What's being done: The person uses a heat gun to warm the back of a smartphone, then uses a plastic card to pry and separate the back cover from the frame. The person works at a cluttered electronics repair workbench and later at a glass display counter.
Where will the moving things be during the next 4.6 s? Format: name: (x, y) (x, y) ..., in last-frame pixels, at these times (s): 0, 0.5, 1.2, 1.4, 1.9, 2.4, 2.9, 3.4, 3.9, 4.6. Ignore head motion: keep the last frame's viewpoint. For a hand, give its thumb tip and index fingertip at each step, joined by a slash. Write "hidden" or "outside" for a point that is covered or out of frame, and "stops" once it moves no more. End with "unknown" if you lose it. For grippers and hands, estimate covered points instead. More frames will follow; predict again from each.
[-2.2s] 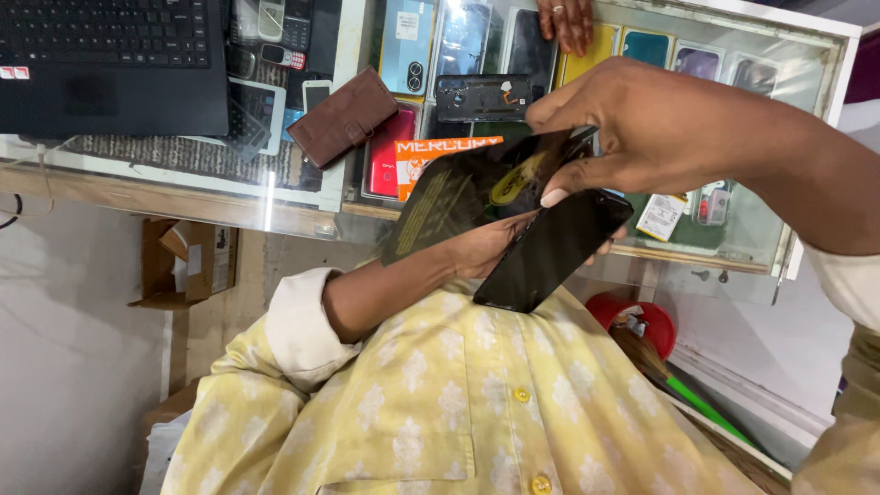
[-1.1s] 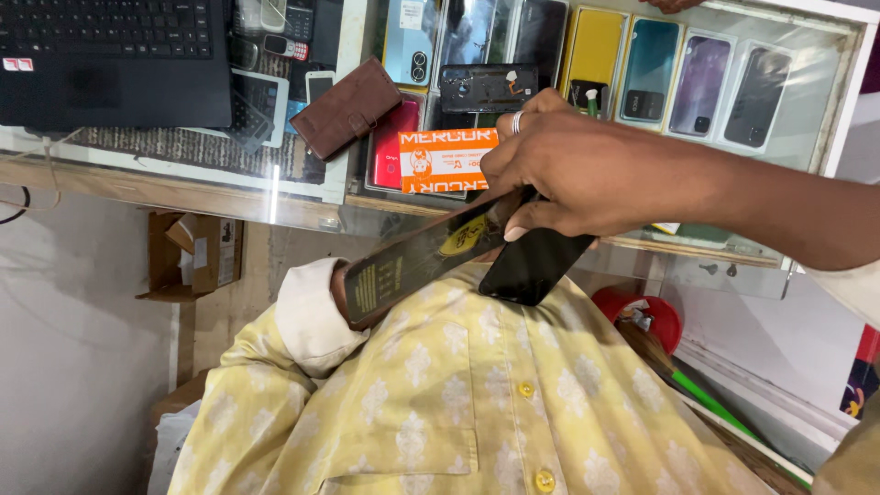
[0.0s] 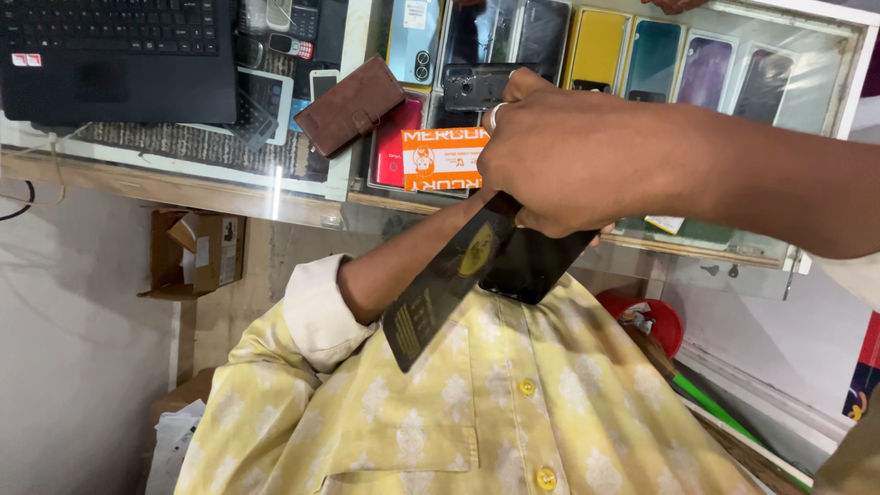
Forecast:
black smartphone: (540, 253) (543, 251) (543, 251) (543, 252) (530, 263) (522, 273) (540, 226) (511, 277) (530, 234) (542, 237)
black plastic card with yellow logo: (451, 276) (428, 231) (427, 222) (432, 235) (425, 273) (417, 292) (418, 341) (423, 331) (795, 86) (745, 343)
left hand: (550, 170)/(594, 197) (548, 172)/(594, 202) (546, 168)/(592, 202) (547, 166)/(592, 200) (551, 153)/(557, 175) (547, 163)/(529, 177) (558, 169)/(533, 180) (543, 167)/(548, 175) (496, 171)/(579, 191) (501, 215)/(587, 228)
right hand: (542, 216)/(550, 198) (528, 222)/(530, 184) (533, 210)/(539, 186) (525, 222)/(526, 193) (502, 249)/(477, 237) (492, 256)/(481, 245) (495, 274)/(484, 270) (507, 255)/(471, 254) (645, 153)/(664, 132) (626, 223)/(627, 207)

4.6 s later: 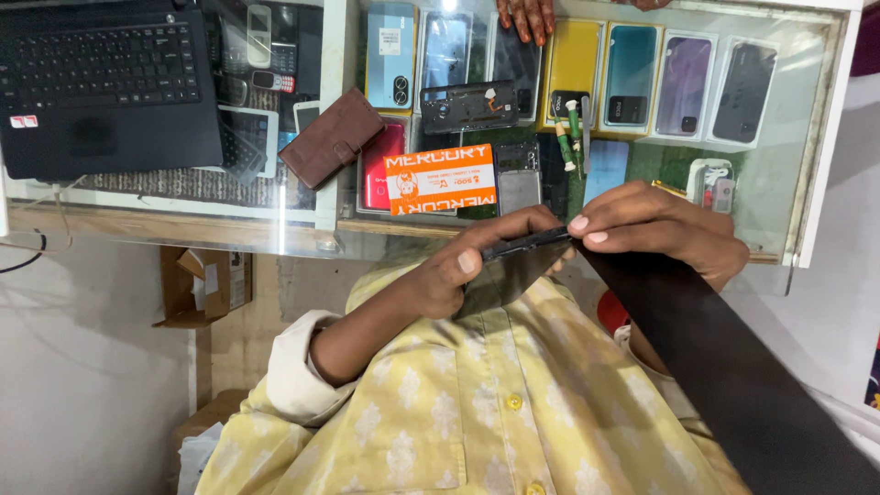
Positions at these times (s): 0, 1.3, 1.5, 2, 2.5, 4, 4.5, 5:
black smartphone: (514, 267) (505, 268) (508, 266) (503, 262) (446, 231) (480, 235) (508, 248) (522, 255)
black plastic card with yellow logo: (715, 368) (746, 253) (747, 250) (728, 344) (727, 160) (692, 167) (762, 190) (695, 363)
left hand: (466, 254)/(563, 250) (462, 225)/(561, 232) (463, 222)/(558, 237) (460, 223)/(555, 220) (381, 178)/(489, 181) (425, 173)/(527, 190) (461, 195)/(561, 198) (479, 229)/(573, 235)
right hand: (593, 251)/(594, 233) (583, 247)/(592, 232) (583, 243)/(593, 226) (595, 227)/(616, 213) (630, 185)/(653, 178) (620, 187)/(630, 186) (653, 180)/(690, 175) (622, 234)/(650, 240)

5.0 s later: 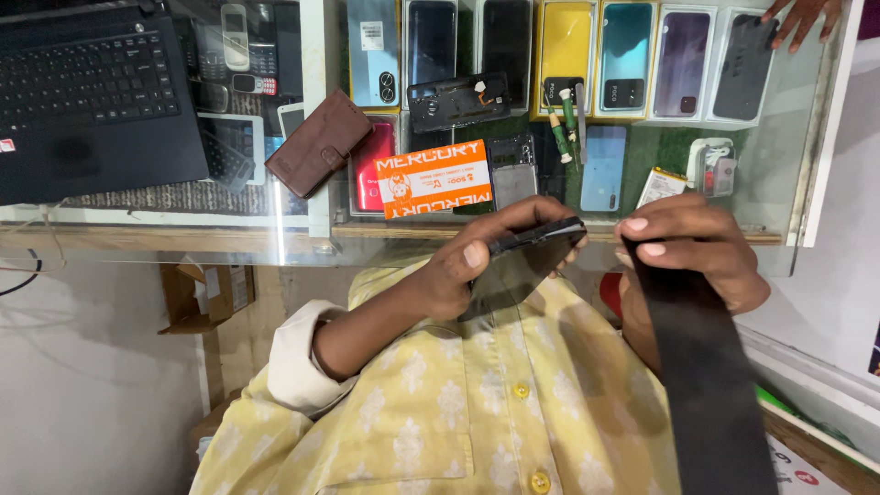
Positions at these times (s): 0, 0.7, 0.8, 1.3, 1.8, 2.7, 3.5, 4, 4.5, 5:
black smartphone: (520, 267) (539, 274) (540, 275) (542, 278) (544, 277) (545, 277) (549, 280) (549, 278) (543, 273) (545, 271)
black plastic card with yellow logo: (701, 371) (665, 386) (670, 388) (624, 389) (612, 389) (772, 371) (771, 330) (764, 304) (721, 396) (619, 393)
left hand: (473, 249)/(572, 239) (479, 286)/(578, 252) (478, 291)/(578, 254) (487, 300)/(578, 252) (493, 304)/(576, 251) (491, 286)/(584, 255) (491, 289)/(588, 259) (494, 286)/(586, 259) (489, 281)/(581, 253) (492, 283)/(578, 250)
right hand: (622, 239)/(652, 245) (598, 267)/(614, 259) (602, 272)/(617, 263) (590, 273)/(609, 268) (589, 282)/(611, 261) (652, 276)/(626, 245) (672, 281)/(629, 248) (626, 269)/(627, 245) (612, 267)/(623, 255) (596, 284)/(608, 265)

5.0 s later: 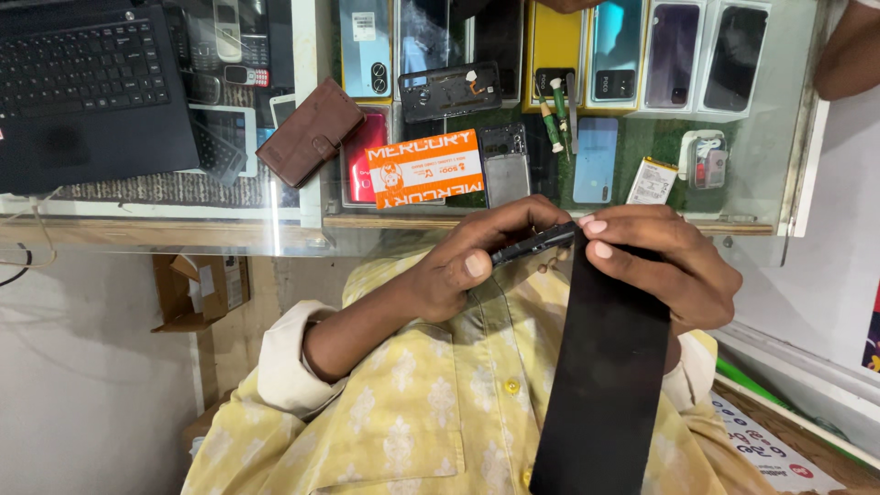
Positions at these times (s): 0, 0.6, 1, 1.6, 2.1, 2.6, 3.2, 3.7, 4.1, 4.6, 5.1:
black plastic card with yellow logo: (606, 368) (589, 361) (601, 365) (616, 367) (719, 368) (622, 367) (617, 363) (649, 367) (670, 368) (633, 368) (621, 366)
left hand: (477, 256)/(567, 232) (482, 255)/(565, 230) (489, 252)/(568, 231) (494, 255)/(572, 233) (488, 257)/(572, 240) (479, 245)/(569, 230) (483, 245)/(569, 229) (490, 244)/(572, 231) stops
right hand: (583, 260)/(595, 241) (577, 264)/(591, 237) (582, 265)/(594, 238) (580, 271)/(591, 237) (605, 252)/(607, 236) (588, 261)/(603, 239) (584, 244)/(600, 231) (590, 238)/(600, 229) (596, 247)/(603, 228) (584, 258)/(598, 228) (579, 263)/(596, 224)

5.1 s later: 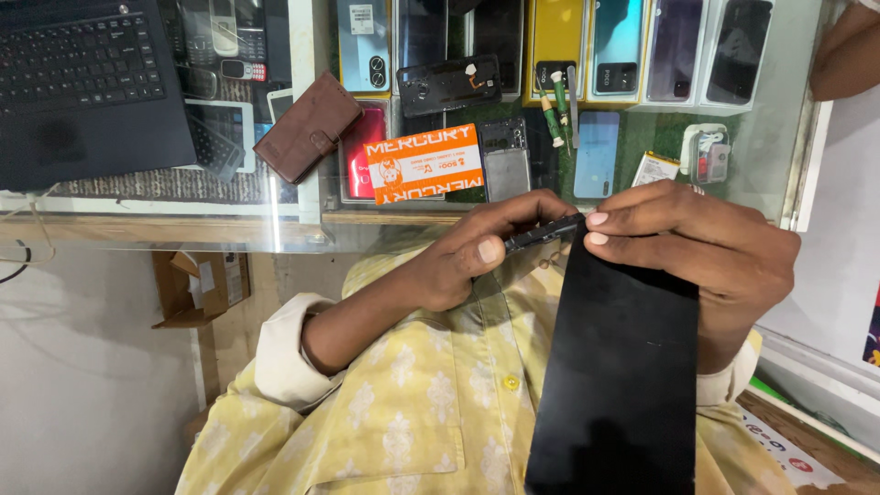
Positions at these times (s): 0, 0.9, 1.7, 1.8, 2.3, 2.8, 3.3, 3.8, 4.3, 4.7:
black plastic card with yellow logo: (622, 364) (625, 353) (659, 361) (662, 362) (639, 369) (642, 368) (645, 368) (721, 361) (756, 338) (762, 326)
left hand: (495, 243)/(575, 224) (493, 234)/(575, 221) (495, 242)/(573, 230) (497, 241)/(577, 228) (495, 247)/(577, 231) (497, 245)/(575, 229) (500, 243)/(573, 237) (508, 240)/(577, 237) stops
right hand: (580, 259)/(596, 220) (581, 255)/(595, 216) (596, 284)/(599, 221) (599, 276)/(600, 221) (588, 272)/(599, 229) (581, 255)/(596, 226) (585, 245)/(601, 229) (611, 244)/(603, 223) (608, 243)/(609, 225) (632, 247)/(616, 229)

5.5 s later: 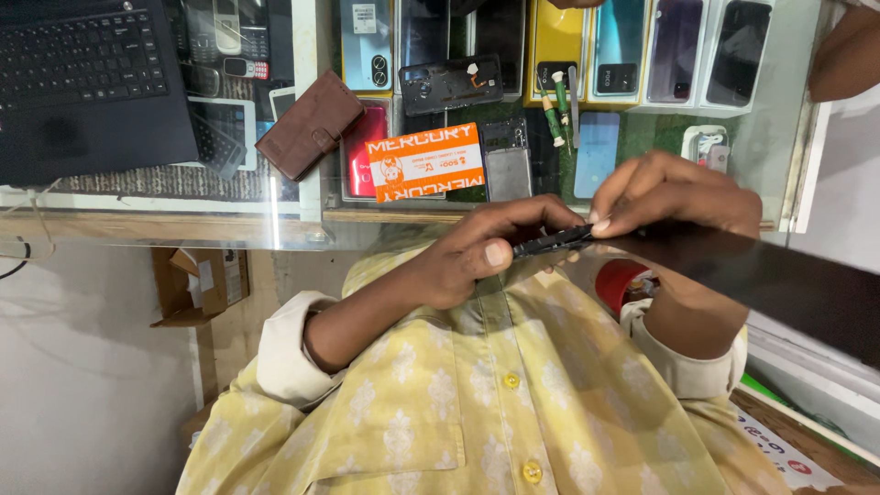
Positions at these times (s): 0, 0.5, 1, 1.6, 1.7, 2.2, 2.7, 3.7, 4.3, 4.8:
black smartphone: (547, 247) (542, 250) (516, 245) (511, 246) (512, 248) (521, 249) stops
black plastic card with yellow logo: (756, 279) (763, 295) (755, 300) (624, 351) (613, 349) (668, 360) (615, 354) (654, 357) (610, 348) (626, 353)
left hand: (501, 248)/(578, 241) (497, 241)/(574, 244) (475, 222)/(570, 220) (466, 212)/(565, 217) (471, 214)/(562, 222) (491, 225)/(572, 221) (494, 230)/(575, 222) (498, 223)/(577, 222) stops
right hand: (603, 243)/(607, 221) (653, 241)/(612, 227) (623, 237)/(628, 211) (586, 230)/(602, 220) (586, 235)/(602, 224) (598, 232)/(613, 220) (591, 242)/(610, 224) (606, 249)/(614, 221) (585, 239)/(604, 219) (586, 247)/(604, 221)

